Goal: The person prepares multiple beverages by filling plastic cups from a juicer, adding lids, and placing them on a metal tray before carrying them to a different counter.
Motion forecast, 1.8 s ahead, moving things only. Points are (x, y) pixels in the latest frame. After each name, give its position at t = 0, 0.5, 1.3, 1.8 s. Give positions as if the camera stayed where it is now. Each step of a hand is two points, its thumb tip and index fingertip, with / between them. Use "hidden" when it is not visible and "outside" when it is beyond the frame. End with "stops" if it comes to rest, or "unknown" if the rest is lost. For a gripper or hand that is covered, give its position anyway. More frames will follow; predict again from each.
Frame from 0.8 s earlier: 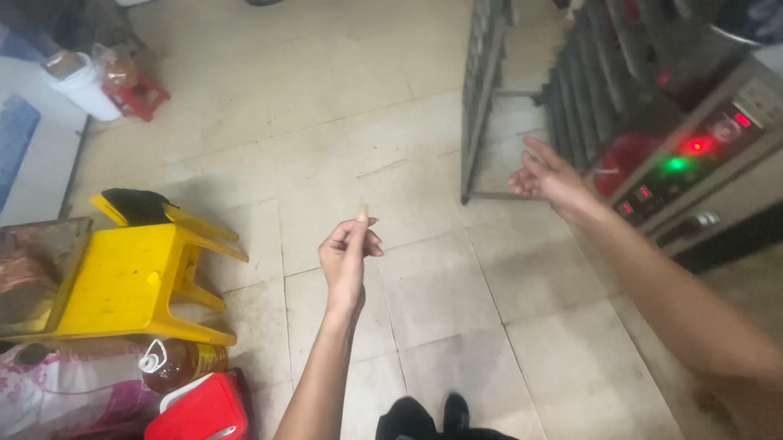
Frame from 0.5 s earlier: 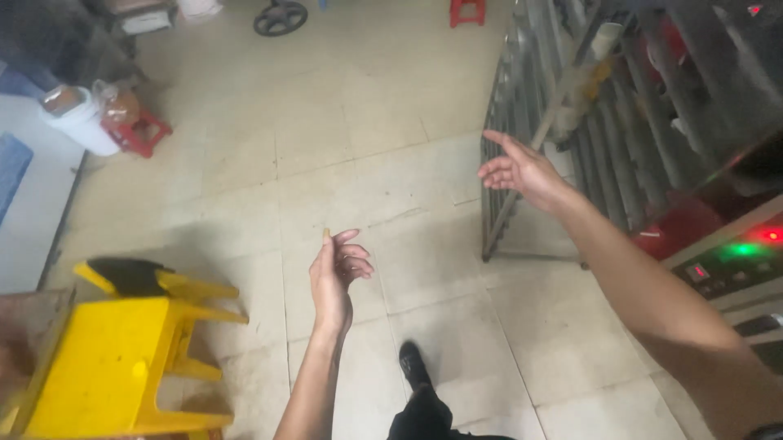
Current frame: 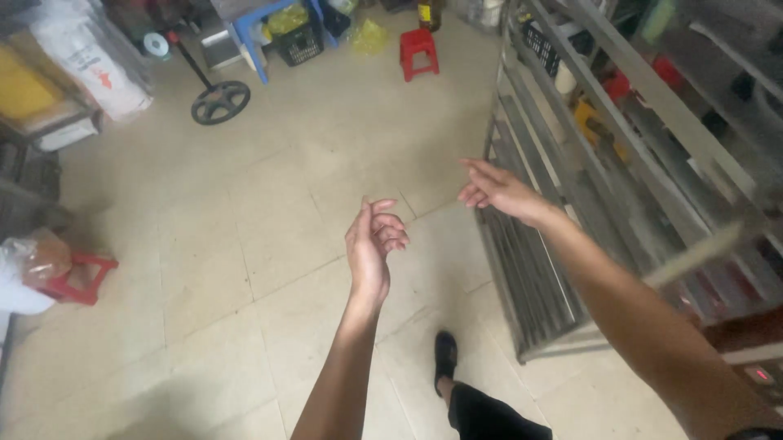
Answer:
left hand: (364, 205)/(391, 205) (345, 50)/(357, 53) outside outside
right hand: (473, 173)/(462, 163) (422, 27)/(419, 22) outside outside

